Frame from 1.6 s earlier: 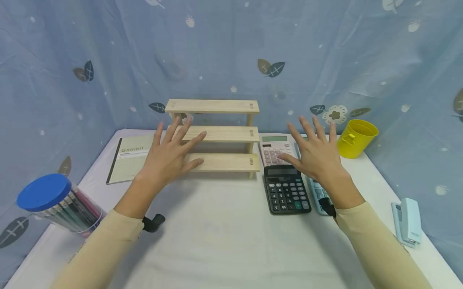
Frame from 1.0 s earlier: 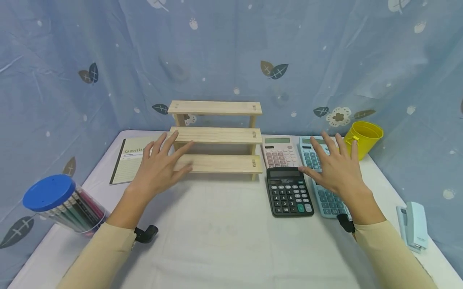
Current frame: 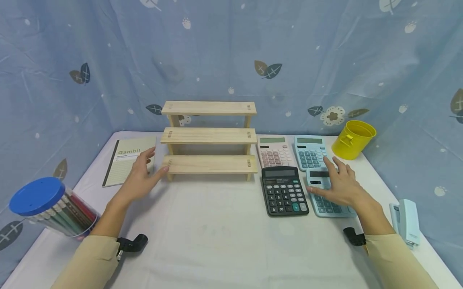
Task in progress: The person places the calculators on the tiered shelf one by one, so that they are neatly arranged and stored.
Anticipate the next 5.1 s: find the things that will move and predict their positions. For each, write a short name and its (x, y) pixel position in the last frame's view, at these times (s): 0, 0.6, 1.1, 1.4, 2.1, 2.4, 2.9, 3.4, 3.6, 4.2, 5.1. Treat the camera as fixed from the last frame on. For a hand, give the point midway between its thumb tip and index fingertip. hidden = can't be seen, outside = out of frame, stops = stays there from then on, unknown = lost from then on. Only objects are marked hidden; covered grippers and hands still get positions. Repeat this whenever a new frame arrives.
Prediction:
light blue calculator: (330, 192) (330, 192) (329, 192) (328, 189) (323, 173) (317, 159) (299, 146) (273, 132) (265, 124) (248, 113) (220, 105)
left hand: (160, 157) (168, 159) stops
right hand: (319, 173) (321, 182) (325, 184) (325, 180) (317, 162) (313, 150) (295, 136) (269, 124) (262, 115) (244, 104) (215, 99)

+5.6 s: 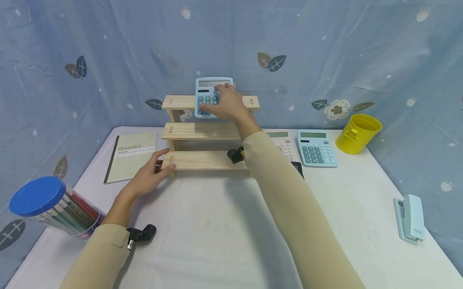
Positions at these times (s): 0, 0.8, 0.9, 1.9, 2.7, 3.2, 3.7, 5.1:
light blue calculator: (214, 97) (193, 96) stops
right hand: (209, 94) (193, 103) (192, 103) (190, 104) (225, 118) (244, 132) (262, 148) (282, 176)

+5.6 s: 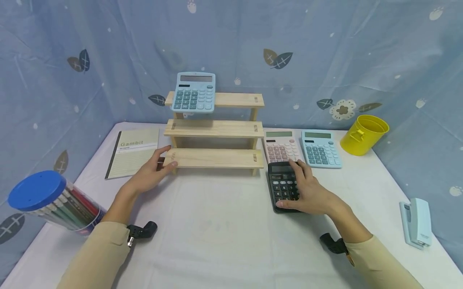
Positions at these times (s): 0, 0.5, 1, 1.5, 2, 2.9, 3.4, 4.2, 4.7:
black calculator: (290, 187) (290, 187) (290, 186) (290, 183) (294, 174) (288, 148) (274, 133) (258, 111) (247, 102)
right hand: (285, 183) (280, 185) (280, 184) (287, 180) (295, 170) (288, 143) (272, 127) (254, 108) (242, 95)

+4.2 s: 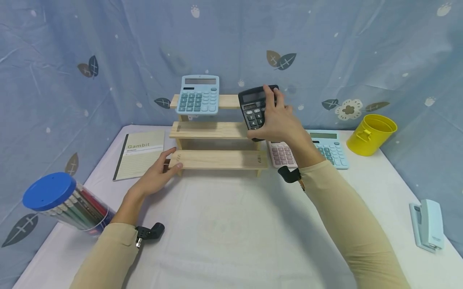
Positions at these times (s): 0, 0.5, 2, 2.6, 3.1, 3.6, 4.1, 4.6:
black calculator: (261, 112) (251, 103) hidden (239, 94) stops
right hand: (257, 109) (245, 96) unknown

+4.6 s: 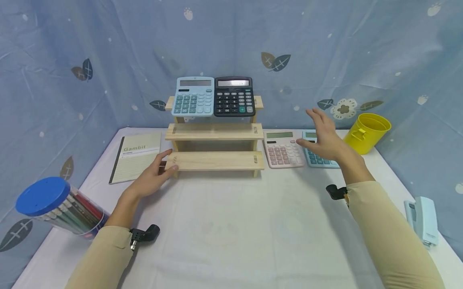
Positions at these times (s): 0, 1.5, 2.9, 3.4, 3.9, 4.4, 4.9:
light blue calculator: (323, 149) (321, 149) (322, 145) (319, 143) (312, 142) (297, 145) (279, 149)
right hand: (304, 125) (318, 143) (321, 139) (322, 136) (311, 141) (295, 147) (278, 152)

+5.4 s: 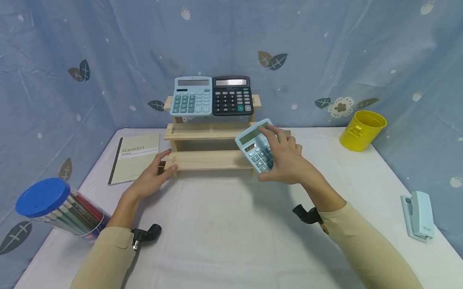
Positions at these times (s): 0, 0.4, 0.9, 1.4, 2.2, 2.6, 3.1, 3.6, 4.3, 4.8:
light blue calculator: (261, 147) (248, 147) (230, 144) (222, 138) (209, 131) (204, 131) (196, 129) (190, 127) stops
right hand: (260, 152) (247, 153) (230, 147) (221, 142) (205, 135) (206, 136) (199, 132) (194, 132) (196, 133) (207, 142)

